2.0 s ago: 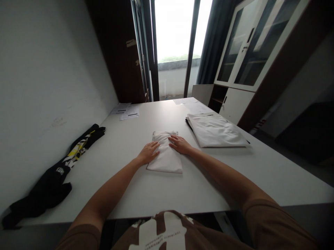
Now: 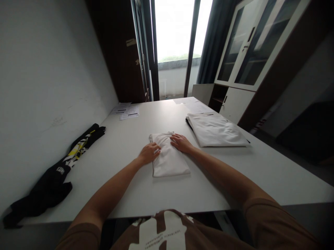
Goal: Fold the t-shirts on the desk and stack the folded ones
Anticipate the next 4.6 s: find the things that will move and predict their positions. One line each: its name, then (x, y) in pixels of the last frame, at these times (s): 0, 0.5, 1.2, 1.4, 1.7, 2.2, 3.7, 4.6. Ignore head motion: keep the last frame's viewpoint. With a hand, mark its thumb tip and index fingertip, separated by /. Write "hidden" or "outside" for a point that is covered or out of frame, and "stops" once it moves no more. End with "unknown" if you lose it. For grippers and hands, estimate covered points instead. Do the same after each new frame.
folded white t-shirt: (167, 153) (167, 155) (167, 154) (167, 155) (167, 154) (167, 154) (167, 155) (170, 161)
left hand: (160, 151)/(161, 150) (160, 151)/(162, 152) (159, 150)/(161, 145) stops

